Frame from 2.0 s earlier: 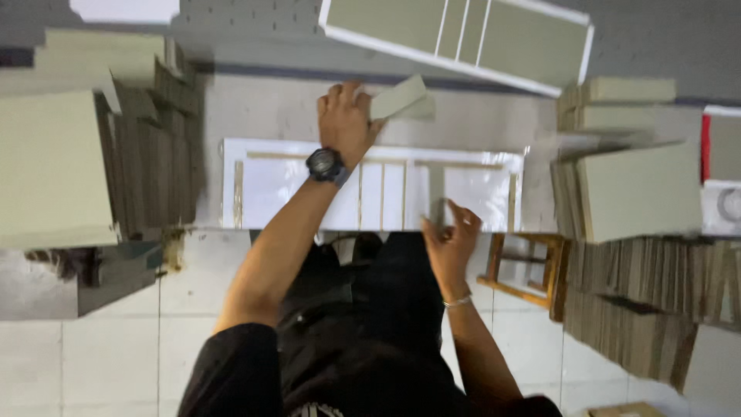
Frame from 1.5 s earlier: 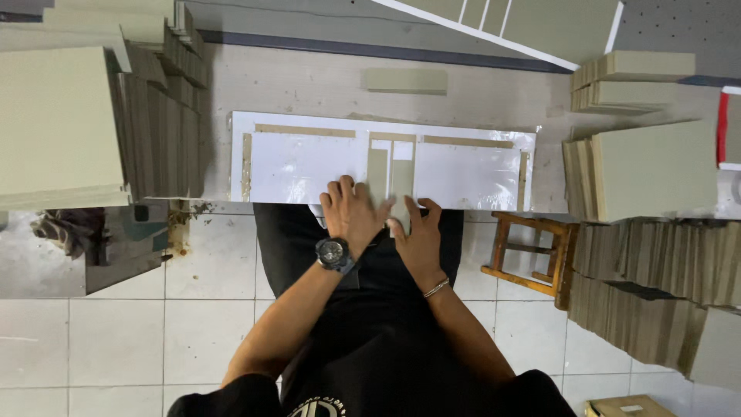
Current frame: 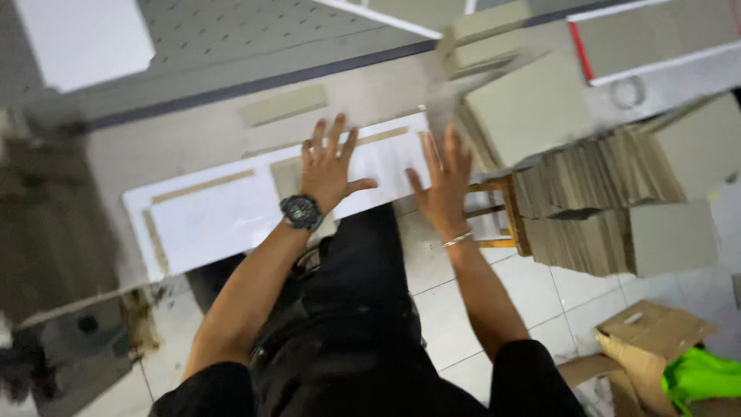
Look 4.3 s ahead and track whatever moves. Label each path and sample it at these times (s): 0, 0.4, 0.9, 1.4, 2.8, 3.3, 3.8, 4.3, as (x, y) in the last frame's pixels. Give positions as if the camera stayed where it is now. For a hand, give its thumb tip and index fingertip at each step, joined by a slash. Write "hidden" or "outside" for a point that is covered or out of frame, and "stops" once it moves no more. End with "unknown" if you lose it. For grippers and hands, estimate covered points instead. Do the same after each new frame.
large grey cardboard panel: (530, 109) (530, 109) (537, 110) (676, 137) (373, 177) (360, 181) stops
large grey cardboard panel: hidden hidden hidden (535, 106) (218, 238) (213, 235) (216, 231) (192, 231)
left hand: (378, 188)/(355, 130) (465, 129)/(473, 89) (467, 84)/(479, 57) (528, 185)/(521, 134) (237, 268)/(230, 265) (236, 260)/(240, 267) (239, 258)/(243, 265) (248, 215)/(234, 204)
right hand: (404, 168)/(427, 133) (498, 173)/(525, 126) (540, 148)/(542, 147) (658, 181)/(679, 179) (391, 194)/(400, 193) (325, 235)/(328, 221) (261, 231)/(257, 199) (331, 183)/(334, 155)

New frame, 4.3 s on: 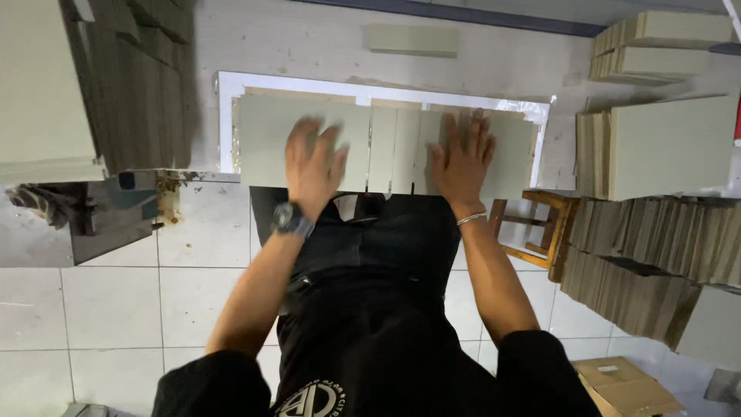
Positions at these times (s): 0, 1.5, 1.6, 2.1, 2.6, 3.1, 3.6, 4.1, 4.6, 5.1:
large grey cardboard panel: (304, 142) (287, 137) (287, 137) (287, 137) hidden hidden hidden hidden hidden hidden
red cover sheet with white back: hidden outside outside (598, 61) (401, 159) (392, 159) stops
left hand: (347, 143)/(339, 126) (361, 114)/(357, 114) (372, 106)/(367, 105) (399, 69)/(378, 59) (249, 134)/(246, 107) (248, 132)/(248, 105) (244, 130)/(245, 108) (246, 131)/(246, 108) (251, 128)/(246, 106) (274, 125)/(251, 103)
right hand: (433, 143)/(450, 116) outside unknown

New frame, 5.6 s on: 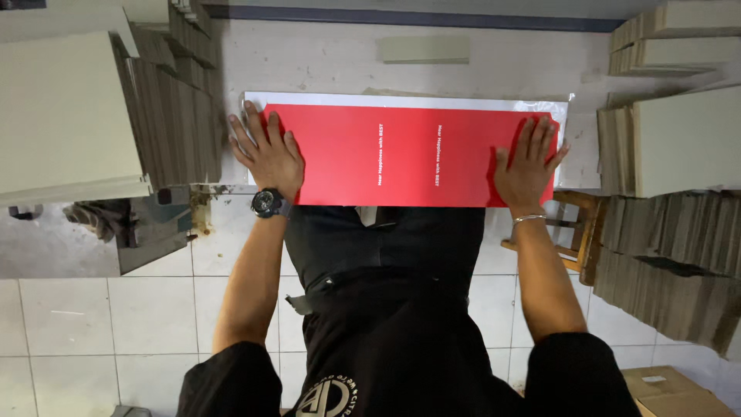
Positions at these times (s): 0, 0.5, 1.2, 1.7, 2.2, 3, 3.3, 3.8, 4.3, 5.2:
narrow grey cardboard strip: hidden hidden hidden (415, 119) outside hidden hidden hidden hidden hidden
narrow grey cardboard strip: hidden hidden hidden (442, 121) outside hidden hidden hidden hidden hidden
large grey cardboard panel: hidden hidden hidden (525, 127) outside hidden hidden hidden hidden hidden
large grey cardboard panel: hidden hidden hidden (380, 112) outside outside hidden hidden hidden hidden
red cover sheet with white back: (410, 156) (410, 156) (408, 155) (432, 115) outside outside hidden hidden hidden hidden
narrow grey cardboard strip: hidden hidden hidden hidden (429, 39) (443, 24) (467, 50) (422, 138) (404, 167) (404, 150)
narrow grey cardboard strip: hidden hidden hidden hidden hidden (441, 31) (465, 54) (433, 148) (425, 170) (428, 150)
left hand: (289, 132)/(272, 115) (290, 130)/(272, 114) (331, 210)/(311, 158) (259, 137)/(257, 126) outside (424, 48)/(418, 25) (450, 80)/(455, 67) (425, 157)/(416, 146) (416, 172)/(386, 167) (413, 168)/(409, 116)
right hand: (497, 147)/(529, 120) (376, 148)/(398, 113) (467, 215)/(500, 163) (607, 132)/(625, 124) outside (538, 74)/(549, 55) (465, 109)/(460, 93) (427, 178)/(426, 181) (429, 194)/(430, 199) (424, 148)/(433, 118)

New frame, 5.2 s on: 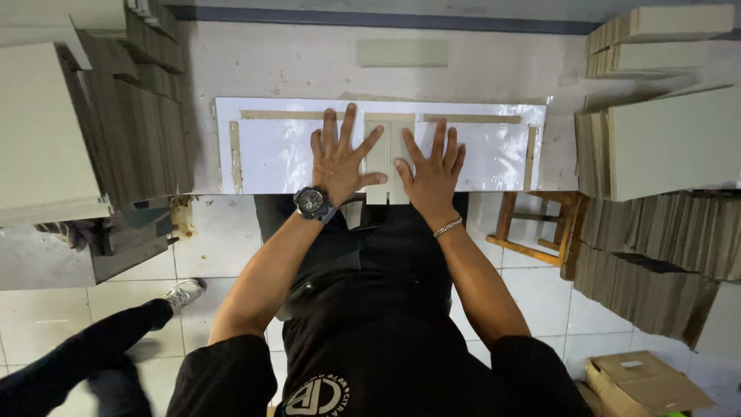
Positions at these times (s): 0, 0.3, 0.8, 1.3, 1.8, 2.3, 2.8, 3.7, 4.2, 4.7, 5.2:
large grey cardboard panel: (677, 141) (677, 141) (677, 141) (698, 145) outside outside (485, 177) (475, 153) (481, 156) stops
large grey cardboard panel: hidden hidden hidden hidden (727, 152) (728, 153) (377, 31) (294, 163) (301, 159) (301, 155) (310, 158)
left hand: (386, 179)/(381, 127) (387, 179)/(381, 127) (426, 158)/(420, 104) (603, 181)/(641, 128) (682, 159)/(683, 113) (695, 147)/outside (354, 116)/(342, 83) (301, 195)/(305, 202) (309, 189)/(316, 203) (309, 185)/(317, 204) (402, 153)/(395, 143)
right hand: (397, 159)/(405, 130) (394, 157)/(404, 127) (508, 178)/(552, 154) (644, 203)/(704, 161) outside outside/(734, 331) (494, 221)/(503, 209) (482, 193)/(471, 204) (351, 174)/(358, 140) (345, 168)/(354, 132) (469, 122)/(519, 87)

